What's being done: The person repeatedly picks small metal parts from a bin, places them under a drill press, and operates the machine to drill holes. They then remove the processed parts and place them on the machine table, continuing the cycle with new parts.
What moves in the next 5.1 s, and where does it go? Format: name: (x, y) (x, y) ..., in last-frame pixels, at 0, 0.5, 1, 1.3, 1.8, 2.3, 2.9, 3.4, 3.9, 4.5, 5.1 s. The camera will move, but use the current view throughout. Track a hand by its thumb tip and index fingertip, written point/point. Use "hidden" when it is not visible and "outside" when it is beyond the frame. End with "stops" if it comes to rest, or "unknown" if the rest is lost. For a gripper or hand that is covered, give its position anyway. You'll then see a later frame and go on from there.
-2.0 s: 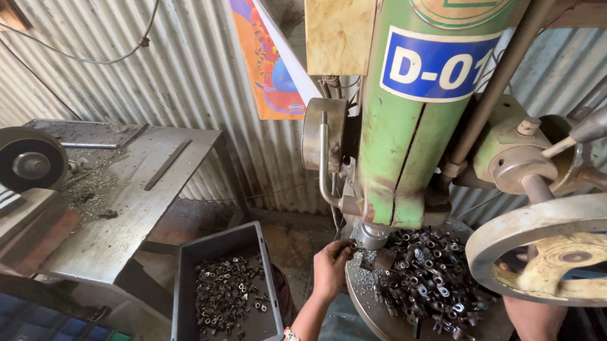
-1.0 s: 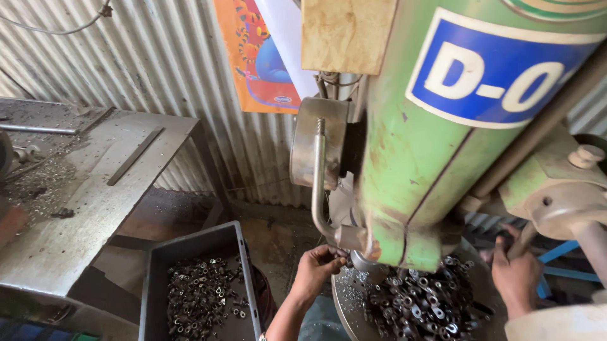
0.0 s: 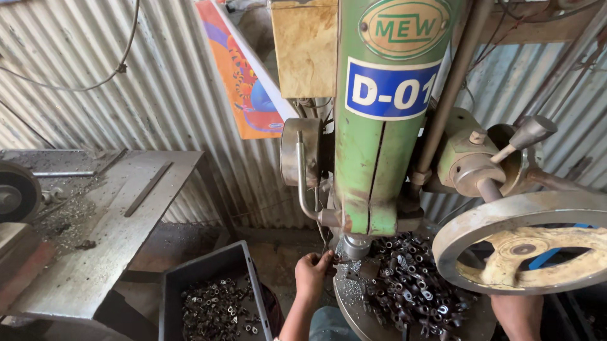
drill press feed lever: (497, 220) (500, 220) (504, 217) (507, 216) hidden hidden (513, 202) (491, 201) (506, 200) (510, 235) (511, 233)
small dark metal part: (335, 260) (345, 258) (344, 252) (317, 245) hidden hidden hidden hidden hidden hidden hidden
small dark metal part: hidden hidden hidden hidden hidden (345, 271) (348, 249) (349, 247) (344, 247) (347, 246) (350, 249)
left hand: (331, 251)/(331, 262) (341, 248)/(342, 256) (346, 243)/(348, 246) (303, 240)/(309, 248) (382, 293)/(375, 276) (350, 272)/(348, 263) (342, 251)/(345, 246) (349, 248)/(351, 245) (337, 245)/(338, 244) (343, 240)/(342, 249) (351, 242)/(349, 251)
right hand: (489, 275)/(493, 260) (486, 255)/(492, 251) (447, 164)/(456, 151) (490, 253)/(496, 237) (489, 263)/(498, 256) (484, 260)/(495, 250) (495, 258)/(515, 242) (470, 196)/(480, 195) (483, 238)/(488, 225) (496, 263)/(499, 243) (457, 174)/(464, 176)

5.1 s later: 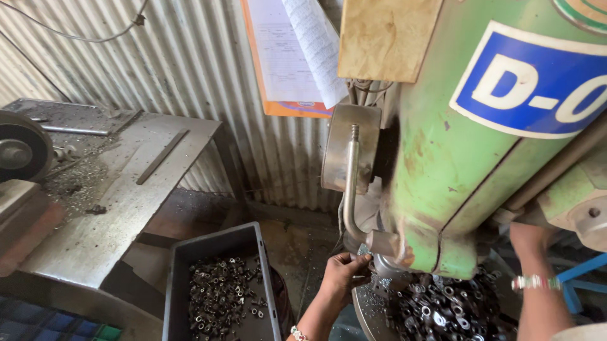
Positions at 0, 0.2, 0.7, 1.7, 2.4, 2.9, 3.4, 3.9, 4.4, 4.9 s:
drill press feed lever: (570, 283) (571, 283) (574, 283) (583, 234) (571, 262) (570, 266) (569, 269) (575, 252) (569, 270) (571, 272)
left hand: (368, 255)/(365, 264) (369, 253)/(368, 260) (318, 263)/(323, 265) (358, 263)/(358, 257) (365, 263)/(365, 257) (365, 263)/(365, 258) (353, 251)/(354, 260) (349, 251)/(351, 260) (363, 256)/(359, 266) (368, 249)/(367, 257)
right hand: (512, 197)/(520, 200) (512, 195)/(519, 191) (539, 307)/(551, 298) (529, 299)/(559, 294) (531, 272)/(544, 259) (511, 200)/(522, 193) (540, 305)/(561, 276) (545, 310)/(560, 291) (537, 283)/(537, 273) (511, 184)/(517, 182)

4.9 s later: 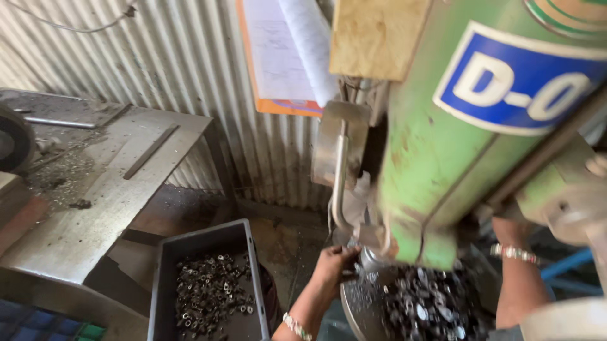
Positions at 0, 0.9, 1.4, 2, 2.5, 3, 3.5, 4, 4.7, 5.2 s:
drill press feed lever: (548, 270) (552, 272) hidden hidden (557, 229) (556, 232) (558, 246) (507, 221) (527, 228) (542, 233)
small dark metal part: hidden hidden hidden (348, 277) (342, 265) (346, 258) (356, 256) stops
left hand: (356, 248)/(356, 255) (391, 323)/(389, 304) (387, 311)/(382, 298) (352, 264)/(348, 263) (345, 247)/(341, 260) (353, 242)/(347, 259) (361, 244)/(355, 255) (358, 243)/(352, 254) (354, 247)/(350, 257) (356, 239)/(348, 253)
right hand: (494, 185)/(500, 184) (518, 298)/(531, 295) unknown

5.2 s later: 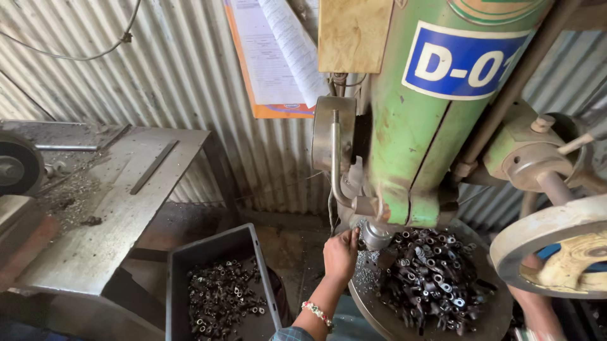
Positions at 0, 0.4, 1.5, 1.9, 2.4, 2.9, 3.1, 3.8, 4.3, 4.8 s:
drill press feed lever: (527, 207) (549, 249) (541, 236) (542, 242) (540, 222) (541, 241) (542, 249) (543, 277) (534, 224) (532, 234)
small dark metal part: (360, 244) (356, 248) (358, 254) (355, 247) (357, 251) (356, 251) (357, 241) (338, 257) (334, 262) hidden
left hand: (357, 229)/(351, 243) (350, 240)/(347, 243) (349, 239)/(347, 254) (343, 233)/(343, 248) (355, 236)/(357, 246) (357, 237)/(361, 248) (360, 229)/(365, 237) (332, 253)/(340, 260) (319, 269)/(330, 275) (328, 284)/(328, 280)
right hand: (499, 244)/(504, 234) (525, 294)/(550, 276) (513, 284)/(542, 269) (513, 287)/(540, 267) (521, 275)/(535, 262) (481, 175)/(485, 169) (478, 171)/(486, 159) (517, 279)/(543, 271) (510, 269)/(531, 265) (510, 277)/(532, 283)

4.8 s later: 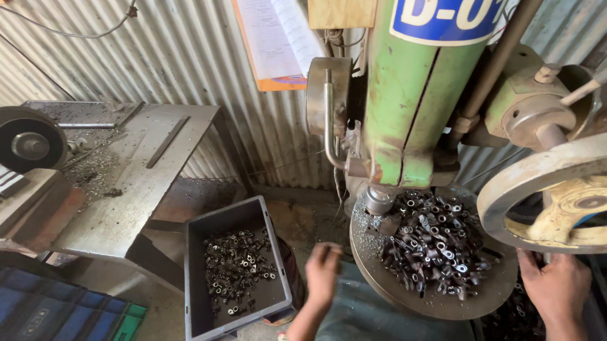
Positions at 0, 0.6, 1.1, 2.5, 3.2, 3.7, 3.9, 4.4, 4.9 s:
drill press feed lever: (547, 204) (554, 202) (560, 200) hidden (558, 198) (551, 185) (529, 179) (533, 186) (542, 207)
small dark metal part: hidden hidden (348, 224) (366, 219) (364, 215) (366, 219) (367, 219) (364, 220) (360, 219)
left hand: (334, 251)/(334, 248) (378, 248)/(370, 250) (350, 215)/(346, 225) (364, 213)/(367, 214) (354, 207)/(352, 218) (364, 210)/(362, 219) stops
right hand: (520, 246)/(543, 252) (500, 243)/(515, 235) (525, 244)/(546, 231) (498, 138)/(507, 133) (535, 257)/(546, 226) (517, 226)/(526, 207) (506, 179)/(499, 176) (489, 188)/(487, 179) (489, 124)/(507, 114)

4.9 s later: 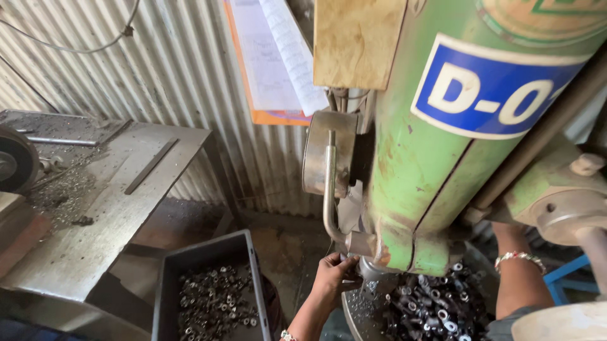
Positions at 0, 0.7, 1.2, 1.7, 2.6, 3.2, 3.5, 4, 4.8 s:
drill press feed lever: (544, 268) (558, 301) (556, 288) (562, 255) (559, 260) (565, 248) (537, 247) (540, 255) (547, 268)
small dark metal part: (352, 266) (343, 287) (342, 314) (366, 318) (351, 273) (350, 265) (360, 268) (356, 262) hidden
left hand: (356, 258)/(352, 265) (325, 281)/(332, 293) (340, 313)/(335, 312) (359, 334)/(348, 330) (349, 277)/(345, 271) (347, 265)/(347, 261) (355, 269)/(356, 263) (355, 262)/(356, 260) (367, 326)/(372, 318)
right hand: (489, 177)/(508, 168) (530, 296)/(558, 303) (527, 292)/(552, 293) (533, 301)/(556, 299) (532, 305)/(555, 298) (529, 309)/(554, 293) (495, 260)/(530, 253) (474, 223)/(489, 232) (509, 309)/(541, 319)

